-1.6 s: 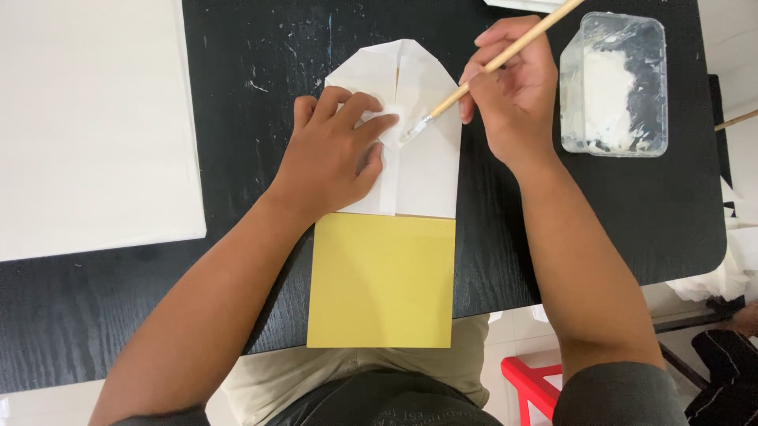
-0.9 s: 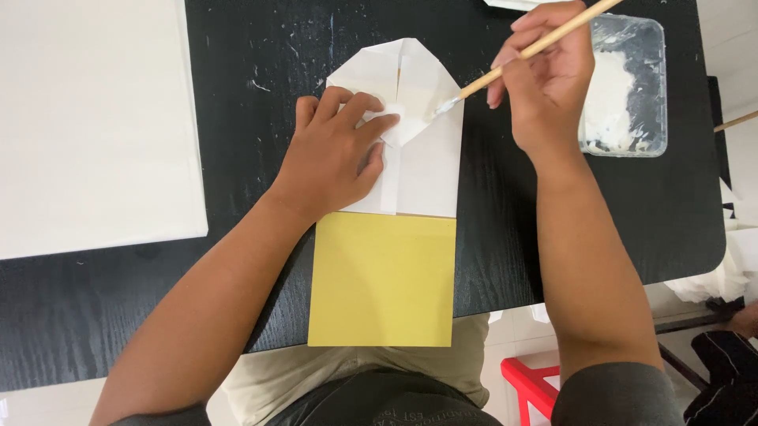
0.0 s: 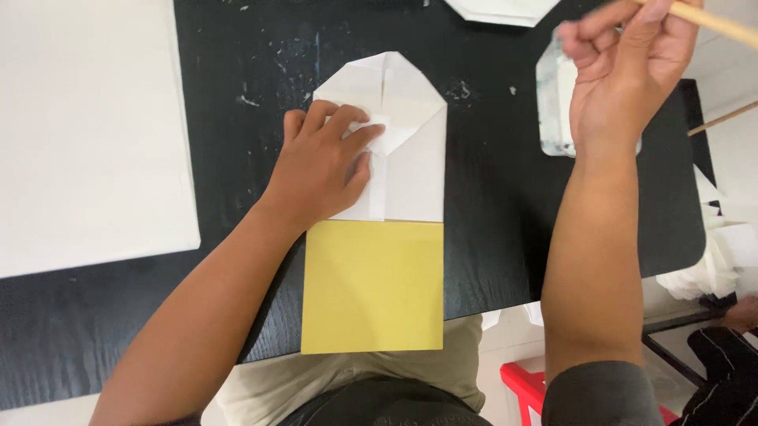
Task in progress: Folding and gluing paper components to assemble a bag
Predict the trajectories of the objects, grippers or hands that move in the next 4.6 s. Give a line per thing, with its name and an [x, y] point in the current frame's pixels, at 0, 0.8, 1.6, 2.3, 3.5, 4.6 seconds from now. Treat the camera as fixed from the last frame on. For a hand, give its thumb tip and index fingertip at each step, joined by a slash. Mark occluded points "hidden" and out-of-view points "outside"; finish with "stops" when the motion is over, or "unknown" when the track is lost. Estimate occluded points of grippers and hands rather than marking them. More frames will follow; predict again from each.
wooden-handled glue brush: [693, 14] [719, 35] [598, 76] [605, 89] stops
left hand: [364, 154]/[379, 130] [367, 155]/[384, 131] [366, 155]/[381, 129] [357, 143]/[372, 120] [351, 137]/[349, 130] [345, 142]/[338, 87]
right hand: [651, 4]/outside [714, 23]/outside [590, 87]/[619, 34] [428, 147]/[407, 120] [393, 136]/[381, 102] [397, 172]/[400, 83]

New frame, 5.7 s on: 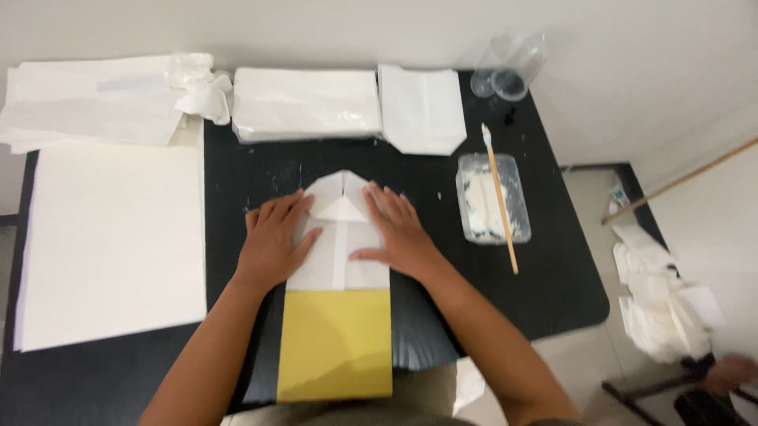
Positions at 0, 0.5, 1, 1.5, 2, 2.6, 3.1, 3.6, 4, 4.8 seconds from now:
left hand: [315, 231]/[309, 200] [306, 228]/[310, 201] [312, 232]/[317, 204] [330, 219]/[335, 196] [315, 212]/[315, 209] [309, 215]/[308, 211] [317, 212]/[314, 206] [334, 223]/[338, 211] [326, 220]/[324, 216] [318, 221]/[333, 201]
right hand: [350, 259]/[363, 193] [403, 357]/[409, 314] [396, 302]/[400, 266] [357, 241]/[362, 192] [342, 226]/[341, 200] [333, 225]/[340, 186] [324, 230]/[340, 179] [338, 226]/[338, 190] [340, 224]/[343, 197] [488, 161]/[483, 165]

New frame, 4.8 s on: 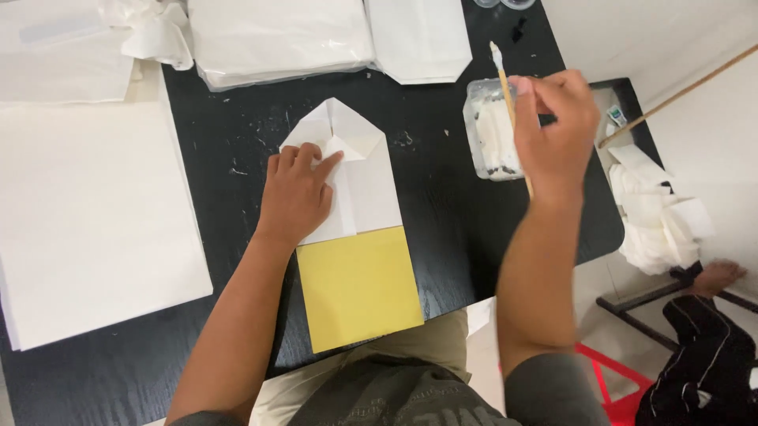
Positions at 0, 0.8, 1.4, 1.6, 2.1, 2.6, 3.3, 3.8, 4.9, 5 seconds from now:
wooden-handled glue brush: [514, 121] [548, 109] [625, 117] [652, 122] [619, 117] [612, 114] [601, 114] [610, 121] [607, 114] [594, 109]
left hand: [322, 179]/[336, 155] [322, 182]/[338, 147] [327, 180]/[338, 149] [330, 176]/[339, 148] [332, 176]/[342, 148] [333, 174]/[342, 147] [334, 174]/[340, 148] [350, 175]/[339, 151] [358, 192]/[338, 152] [360, 192]/[339, 151]
right hand: [517, 90]/[509, 96] [578, 135]/[541, 135] [611, 93]/[617, 93] [646, 110]/[632, 94] [597, 91]/[617, 81] [564, 96]/[597, 77] [555, 97]/[580, 75] [563, 100]/[595, 78] [551, 106]/[578, 77] [549, 104]/[576, 75]

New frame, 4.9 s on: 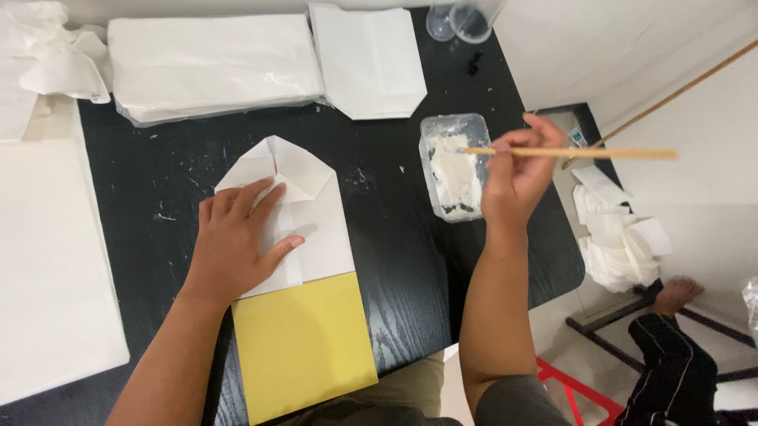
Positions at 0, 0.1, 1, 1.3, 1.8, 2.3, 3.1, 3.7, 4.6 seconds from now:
wooden-handled glue brush: [561, 151] [549, 147] [432, 131] [391, 155] [399, 159] [386, 172] [366, 177] [379, 174] [365, 195]
left hand: [301, 238]/[281, 193] [303, 238]/[282, 192] [262, 203]/[236, 166] [255, 198]/[231, 161] [306, 230]/[300, 220] [321, 238]/[304, 190] stops
right hand: [502, 148]/[527, 121] [501, 146]/[525, 119] [424, 125]/[433, 102] [374, 152]/[385, 129] [392, 151]/[394, 130] [344, 166]/[357, 145] [311, 173]/[322, 157] [323, 166]/[333, 155] [308, 181]/[316, 177]

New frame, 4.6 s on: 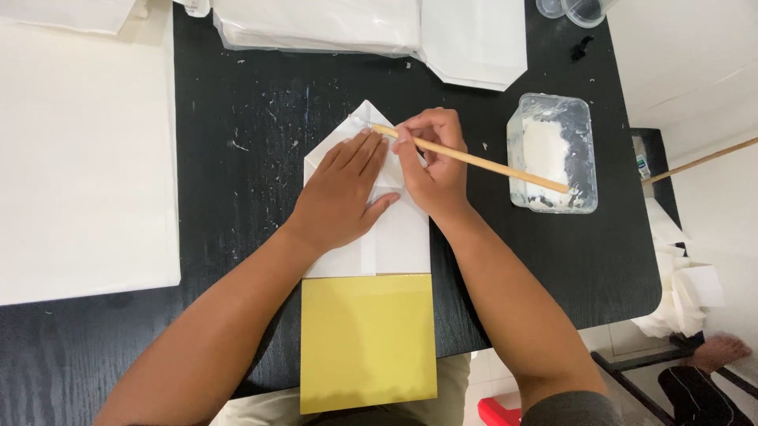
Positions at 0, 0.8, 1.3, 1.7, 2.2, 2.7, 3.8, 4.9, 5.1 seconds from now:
wooden-handled glue brush: [462, 156] [440, 172] [471, 170] [481, 161] [488, 160] [477, 157] [489, 153] [464, 156] [458, 164]
left hand: [398, 197]/[386, 145] [399, 198]/[385, 148] [398, 199]/[386, 145] [397, 198]/[386, 146] [397, 198]/[385, 147] [393, 194]/[383, 147] [393, 191]/[385, 150] [402, 208]/[401, 162] [400, 202]/[390, 151]
right hand: [403, 130]/[414, 126] [388, 144]/[387, 135] [415, 132]/[418, 125] [426, 130]/[431, 117] [429, 132]/[433, 116] [425, 135]/[423, 117] [430, 128]/[434, 112] [408, 130]/[417, 113] [409, 132]/[418, 111]

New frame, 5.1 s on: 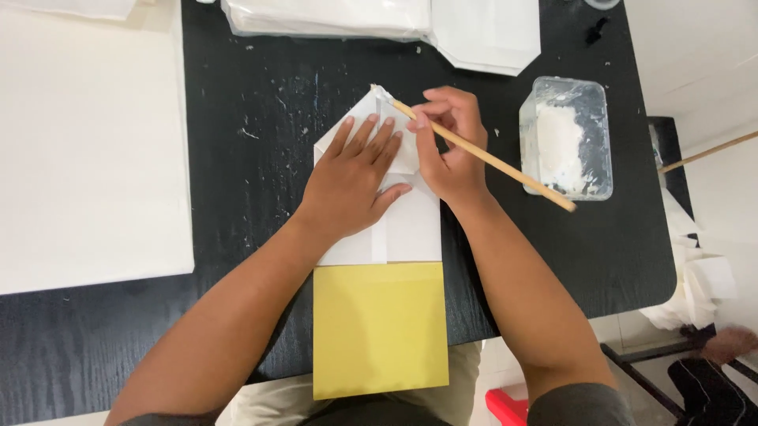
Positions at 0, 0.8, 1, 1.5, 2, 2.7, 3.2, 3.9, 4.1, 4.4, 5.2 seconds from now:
wooden-handled glue brush: [470, 148] [607, 125] [642, 107] [637, 86] [580, 117] [575, 133] stops
white paper bag with yellow card insert: [378, 248] [378, 248] [378, 248] [378, 248] [378, 248] [378, 248] [378, 248] [411, 246] [424, 260] stops
left hand: [410, 188]/[399, 137] [405, 181]/[396, 130] [404, 181]/[397, 130] [404, 182]/[397, 129] [404, 182]/[396, 130] [385, 168]/[340, 128] [384, 166]/[332, 106] [400, 152]/[358, 98] [397, 150]/[371, 109] [395, 153]/[377, 113] [400, 170]/[410, 119]
right hand: [420, 116]/[429, 94] [535, 79]/[542, 69] [615, 66]/[600, 56] [648, 70]/[643, 38] [573, 137]/[603, 78] [471, 124]/[484, 112] [417, 160]/[436, 136] [415, 153]/[441, 115] [412, 173]/[431, 123] [409, 181]/[422, 127] [415, 174]/[426, 115]

